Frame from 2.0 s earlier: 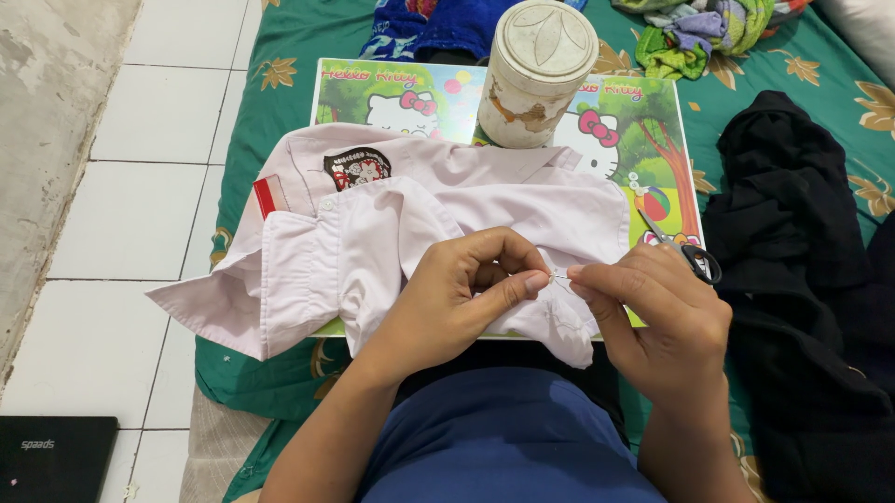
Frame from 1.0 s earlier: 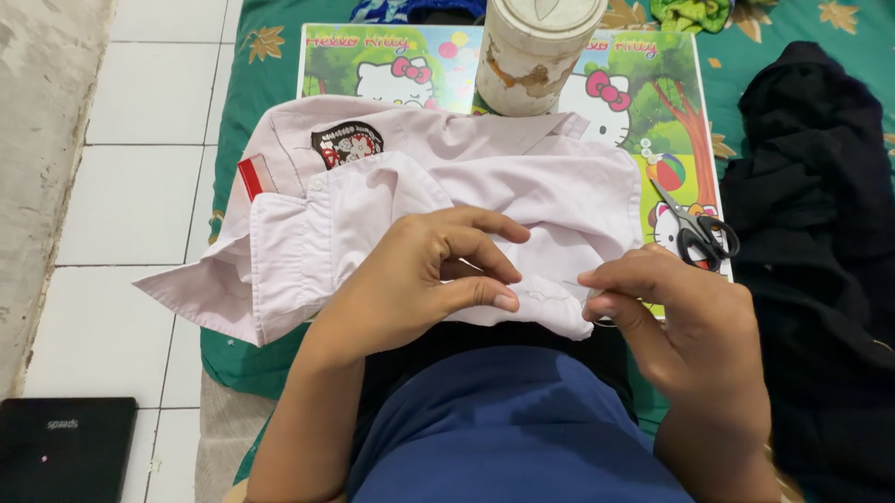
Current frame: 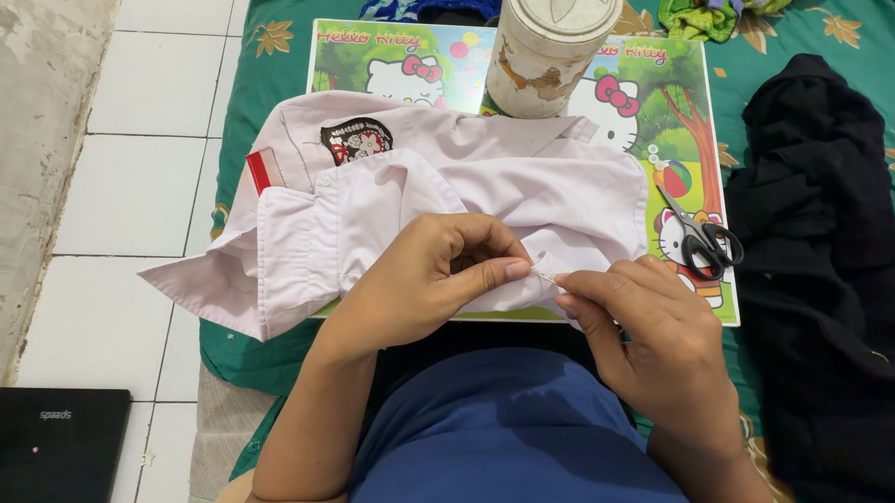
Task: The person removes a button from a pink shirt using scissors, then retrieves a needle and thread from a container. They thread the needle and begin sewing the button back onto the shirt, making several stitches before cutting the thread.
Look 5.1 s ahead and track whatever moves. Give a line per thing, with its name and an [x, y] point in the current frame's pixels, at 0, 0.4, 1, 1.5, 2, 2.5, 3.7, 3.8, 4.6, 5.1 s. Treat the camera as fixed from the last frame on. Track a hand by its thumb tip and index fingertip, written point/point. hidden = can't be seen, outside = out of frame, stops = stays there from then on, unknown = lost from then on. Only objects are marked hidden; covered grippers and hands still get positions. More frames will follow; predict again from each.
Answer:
pale pink shirt: [406, 212] [406, 212] [407, 216] [406, 217] [401, 221] [398, 226] [405, 227] [405, 226] [400, 227] [398, 230]
sewing needle with thread: [547, 278] [546, 278] [553, 269] [561, 269] hidden hidden hidden hidden [688, 136] hidden
left hand: [522, 270]/[525, 275] [522, 271]/[525, 276] [535, 280]/[537, 267] [541, 279]/[553, 267] [537, 266]/[550, 259] [537, 269]/[547, 262] [542, 277]/[556, 272] [547, 279]/[564, 270] [531, 270]/[543, 262] [510, 258]/[522, 246]
right hand: [559, 294]/[569, 277] [559, 296]/[566, 279] [556, 282]/[564, 271] [564, 277]/[593, 265] [557, 278]/[565, 273] [562, 275]/[578, 281] [579, 282]/[574, 276] [573, 269]/[577, 268] [730, 105]/[721, 104] [806, 98]/[812, 111]

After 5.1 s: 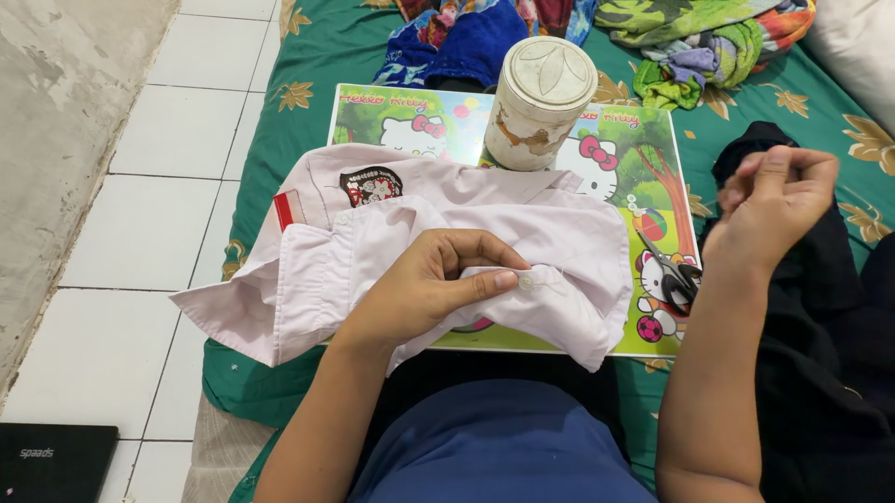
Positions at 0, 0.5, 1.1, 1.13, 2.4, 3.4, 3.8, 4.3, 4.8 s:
black-handled scissors: [674, 277] [674, 277] [674, 277] [674, 277] [674, 277] [674, 277] [672, 266] [665, 264] [633, 264]
left hand: [513, 284]/[524, 274] [522, 287]/[532, 284] [532, 294]/[547, 288] [532, 295]/[547, 289] [546, 300]/[563, 274] [544, 282]/[562, 273] [547, 278]/[561, 270] [543, 267]/[556, 259] [551, 269]/[561, 258]
right hand: [775, 151]/[781, 163] [605, 242]/[587, 232] [570, 244]/[567, 255] [568, 241]/[566, 251] [565, 248]/[569, 250] [545, 273]/[540, 256] [668, 268]/[699, 265] [678, 292]/[701, 278] [591, 292]/[605, 281]

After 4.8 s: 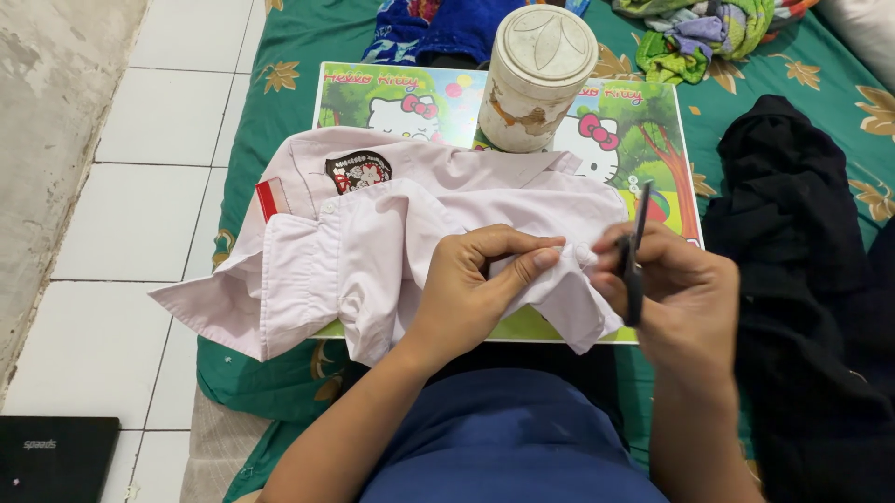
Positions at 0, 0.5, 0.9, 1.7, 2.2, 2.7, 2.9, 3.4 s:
black-handled scissors: [633, 254] [611, 245] [607, 257] [605, 264] [601, 264] [596, 265] stops
left hand: [548, 259]/[559, 247] [555, 258]/[559, 252] [545, 250]/[552, 245] [534, 244]/[545, 242] [534, 243]/[542, 243] [530, 241]/[538, 238] stops
right hand: [590, 282]/[604, 270] [569, 261]/[578, 255] [584, 293]/[616, 264] [616, 294]/[642, 257] [621, 294]/[643, 255] [615, 291]/[635, 260] stops

